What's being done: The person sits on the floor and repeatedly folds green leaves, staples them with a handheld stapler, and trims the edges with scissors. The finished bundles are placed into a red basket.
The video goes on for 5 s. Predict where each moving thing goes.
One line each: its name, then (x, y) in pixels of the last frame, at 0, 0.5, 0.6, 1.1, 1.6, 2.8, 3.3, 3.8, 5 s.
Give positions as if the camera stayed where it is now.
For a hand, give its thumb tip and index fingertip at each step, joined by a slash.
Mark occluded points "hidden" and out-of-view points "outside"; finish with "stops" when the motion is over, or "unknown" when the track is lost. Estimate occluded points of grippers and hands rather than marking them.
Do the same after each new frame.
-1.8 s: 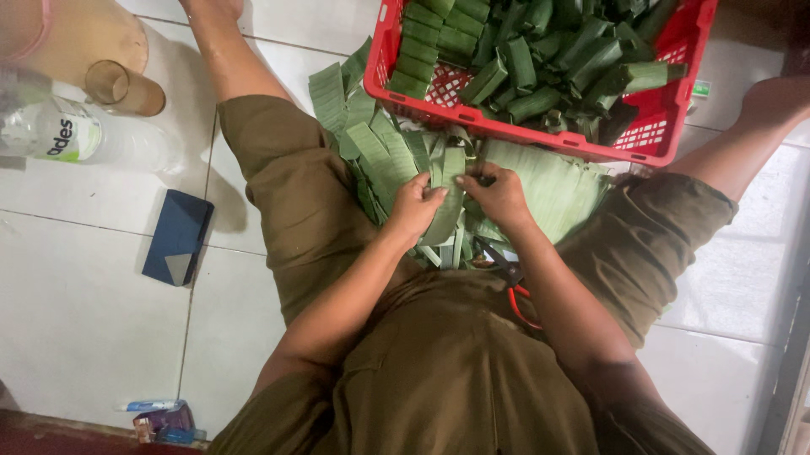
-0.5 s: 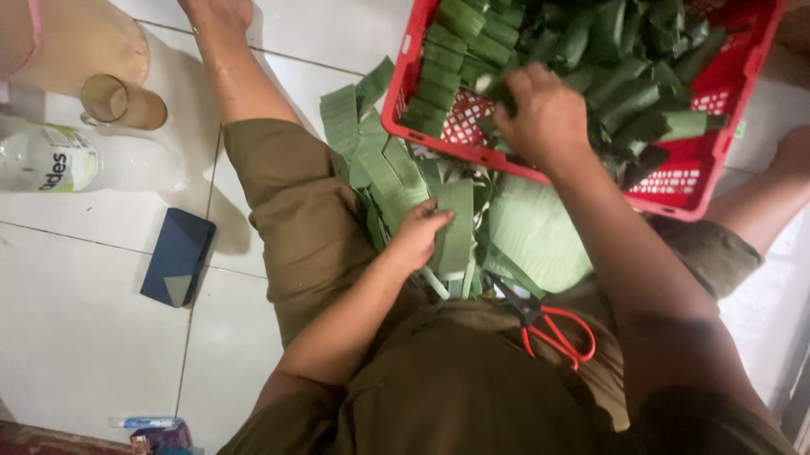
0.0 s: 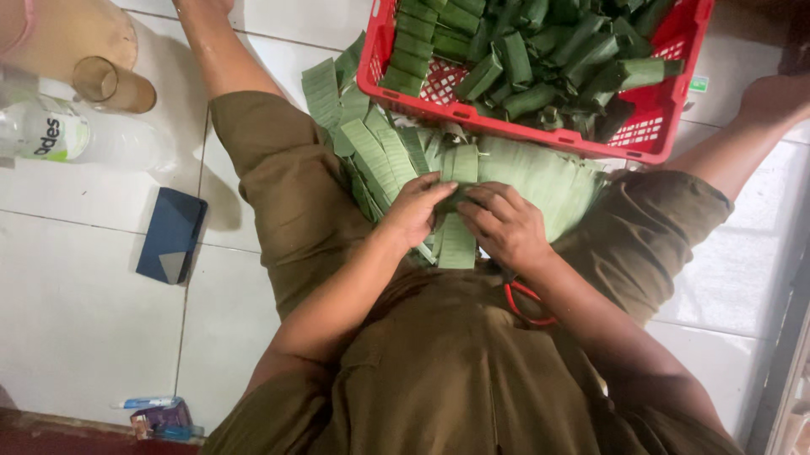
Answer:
teal handheld stapler: hidden (498, 236) (504, 217) (514, 217) (506, 217) (483, 242) (495, 218) (521, 214) (498, 223)
narrow banana leaf strip: (458, 209) (464, 185) (469, 180) (465, 196) (464, 210) (455, 205) (455, 199) (504, 177) (483, 178)
wide banana leaf wrapper: (542, 181) (542, 181) (542, 181) (542, 181) (542, 181) (542, 181) (542, 181) (542, 181) (474, 186)
left hand: (451, 181)/(459, 178) (456, 188)/(462, 174) (453, 195)/(464, 183) (451, 204)/(462, 198) (451, 200)/(445, 216) (444, 196)/(454, 194) (455, 210)/(455, 201) (413, 158)/(393, 127) (440, 163)/(448, 167)
right hand: (468, 219)/(463, 203) (486, 224)/(481, 216) (486, 208)/(494, 202) (490, 199)/(499, 188) (484, 204)/(487, 198) (469, 227)/(469, 211) (467, 215)/(479, 183) (507, 184)/(516, 169) (497, 189)/(504, 176)

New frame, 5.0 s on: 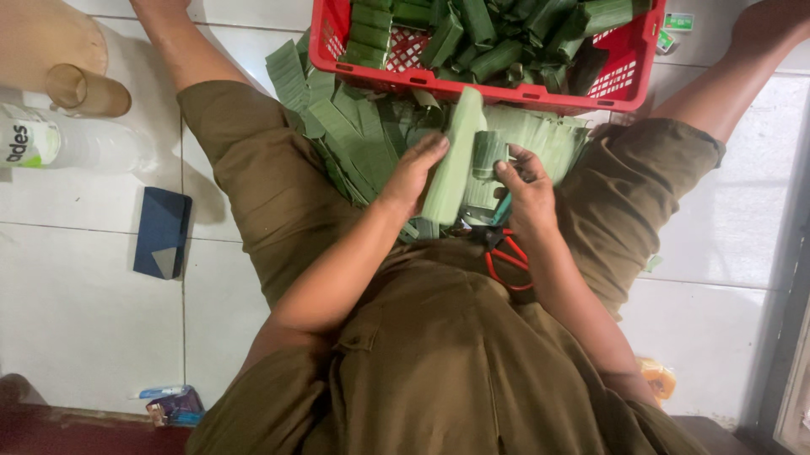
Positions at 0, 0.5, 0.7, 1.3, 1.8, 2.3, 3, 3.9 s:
teal handheld stapler: (506, 200) (502, 183) (498, 186) (484, 199) (486, 193) (499, 208) (498, 213) (503, 194)
wide banana leaf wrapper: (456, 158) (469, 183) (464, 185) (448, 179) (457, 182) (457, 207) (457, 224) (459, 229)
left hand: (441, 144)/(449, 147) (462, 170)/(468, 146) (464, 186)/(463, 151) (459, 190)/(463, 173) (460, 183)/(461, 156) (463, 195)/(456, 171) (456, 178)/(461, 171) (460, 179)/(464, 178)
right hand: (502, 164)/(509, 150) (479, 178)/(483, 175) (478, 183)/(477, 179) (471, 199)/(470, 170) (465, 195)/(476, 166) (474, 187)/(476, 177) (479, 174)/(477, 173) (478, 188)/(477, 183)

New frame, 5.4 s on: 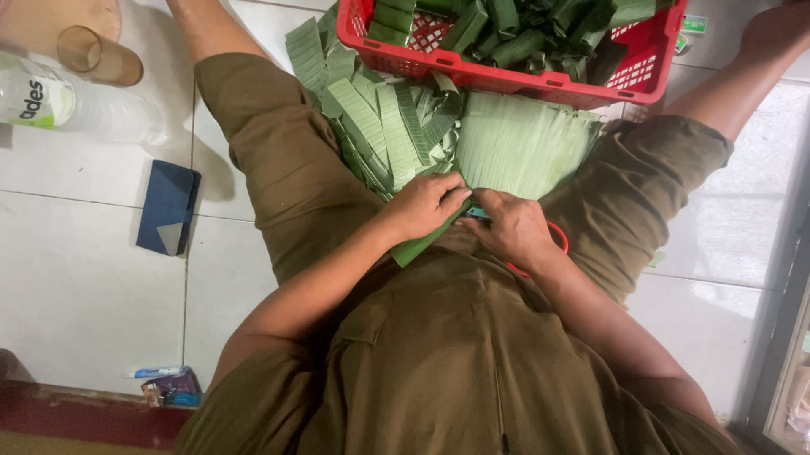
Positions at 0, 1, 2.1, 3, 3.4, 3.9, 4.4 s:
teal handheld stapler: (477, 212) (514, 202) (489, 226) (503, 209) (476, 238) (473, 223) (473, 221)
wide banana leaf wrapper: (429, 231) (468, 158) (456, 244) (465, 231) (444, 222) stops
left hand: (468, 194)/(458, 193) (471, 175)/(472, 141) (460, 210)/(462, 204) (464, 200)/(465, 198) (450, 187)/(456, 193) (455, 201)/(454, 198) (453, 197)/(454, 199)
right hand: (466, 224)/(477, 194) (494, 202)/(498, 174) (470, 221)/(473, 211) (482, 199)/(480, 201) (468, 216)/(466, 198) (454, 233)/(474, 206) (456, 229)/(468, 192)

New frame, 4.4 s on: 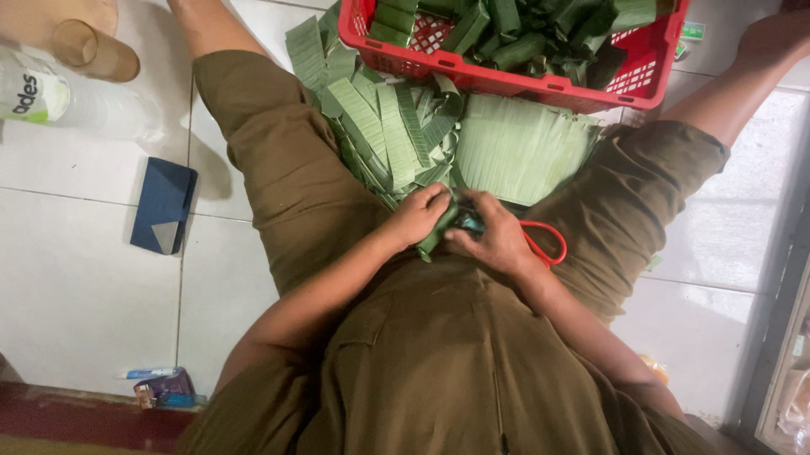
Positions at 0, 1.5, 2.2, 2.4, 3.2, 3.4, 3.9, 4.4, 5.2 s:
teal handheld stapler: (470, 222) (478, 136) hidden hidden hidden hidden (484, 164) hidden hidden
wide banana leaf wrapper: (438, 227) (624, 69) stops
pale banana leaf strip: (397, 134) (411, 114) (441, 175) (424, 141) (381, 128) (380, 132) (402, 129) hidden hidden
narrow banana leaf strip: hidden hidden hidden hidden (424, 119) (425, 128) (444, 151) (436, 165) (465, 210)
small folded leaf packet: hidden hidden hidden hidden hidden hidden hidden (421, 63) (427, 79)
left hand: (449, 199)/(450, 201) (411, 134)/(405, 133) (438, 153)/(453, 159) (425, 144)/(419, 132) (395, 135)/(393, 123) (391, 138)/(389, 126) (419, 145)/(421, 132) (436, 160)/(440, 156) (466, 212)/(471, 206)
right hand: (452, 231)/(464, 194) (473, 138)/(476, 118) (464, 219)/(447, 197) (464, 203)/(448, 182) (425, 168)/(429, 136) (425, 164)/(437, 134) (458, 168)/(463, 170) (487, 144)/(488, 133) (438, 96)/(445, 70)

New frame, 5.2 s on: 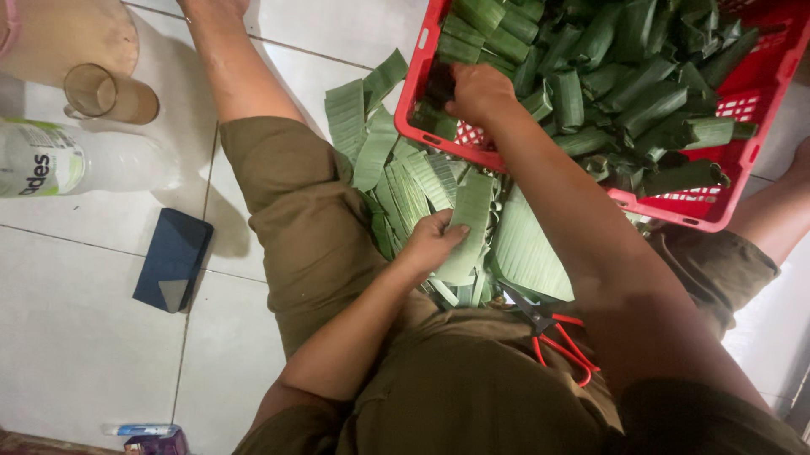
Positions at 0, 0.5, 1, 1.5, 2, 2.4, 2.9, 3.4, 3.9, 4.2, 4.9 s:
teal handheld stapler: hidden hidden (531, 212) (508, 212) (498, 228) (490, 239) (482, 239) (524, 245) (523, 245) (523, 246) (495, 251)
narrow banana leaf strip: (466, 227) (470, 213) (467, 195) (472, 202) (472, 186) (465, 210) (454, 226) (500, 215) (503, 211) (504, 208) (494, 204)
small folded leaf packet: (440, 91) (491, 163) (465, 187) hidden hidden hidden hidden hidden hidden hidden hidden
wide banana leaf wrapper: (532, 246) (532, 246) (532, 246) (532, 246) (532, 246) (532, 246) (532, 246) (532, 246) (530, 186) (535, 188) (569, 222)
left hand: (467, 230)/(473, 223) (444, 172)/(473, 182) (456, 176)/(470, 175) (455, 191)/(474, 190) (455, 188)/(459, 192) (447, 204)/(458, 205) (460, 229)/(452, 225) (472, 172)/(449, 136) (463, 163)/(450, 153) (460, 153)/(454, 151) (484, 167)/(509, 191)
right hand: (450, 108)/(460, 82) (494, 182)/(496, 141) (504, 213)/(500, 202) (484, 202)/(495, 192) (466, 227)/(466, 211) (470, 225)/(480, 206) (466, 248)/(471, 224) (502, 228)/(511, 212) (504, 223)/(513, 207) (507, 220)/(517, 203) (513, 212)/(496, 184)

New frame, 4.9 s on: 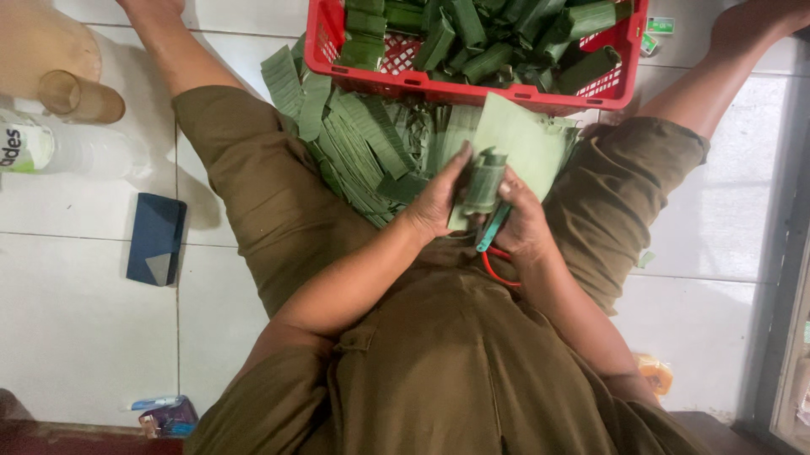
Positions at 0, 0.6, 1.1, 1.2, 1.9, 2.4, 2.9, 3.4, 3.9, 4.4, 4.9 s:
teal handheld stapler: (494, 227) (531, 204) (525, 212) (517, 208) (496, 192) (487, 191) (489, 207) (489, 215) (493, 210) (497, 210) (496, 219)
narrow banana leaf strip: (483, 182) (540, 151) (509, 160) (500, 161) hidden hidden hidden hidden hidden hidden hidden
wide banana leaf wrapper: (513, 149) (497, 152) (486, 159) (487, 169) (441, 190) (445, 195) (438, 229) (437, 239) (436, 240) (441, 243) (445, 233)
left hand: (466, 147)/(495, 166) (480, 146)/(500, 143) (453, 145)/(477, 147) (460, 151)/(475, 141) (458, 185)/(458, 167) (456, 175)/(453, 149) (460, 191)/(457, 166) (450, 180)/(456, 172) (449, 179)/(455, 172) (456, 179)/(458, 179) (456, 174)/(467, 180)
right hand: (503, 185)/(483, 163) (554, 160)/(554, 143) (521, 171)/(526, 152) (507, 170)/(514, 152) (480, 187)/(474, 168) (463, 190)/(474, 162) (464, 178)/(470, 154) (473, 173)/(470, 172) (470, 186)/(468, 182) (475, 191)/(474, 184) (479, 180)/(476, 182)

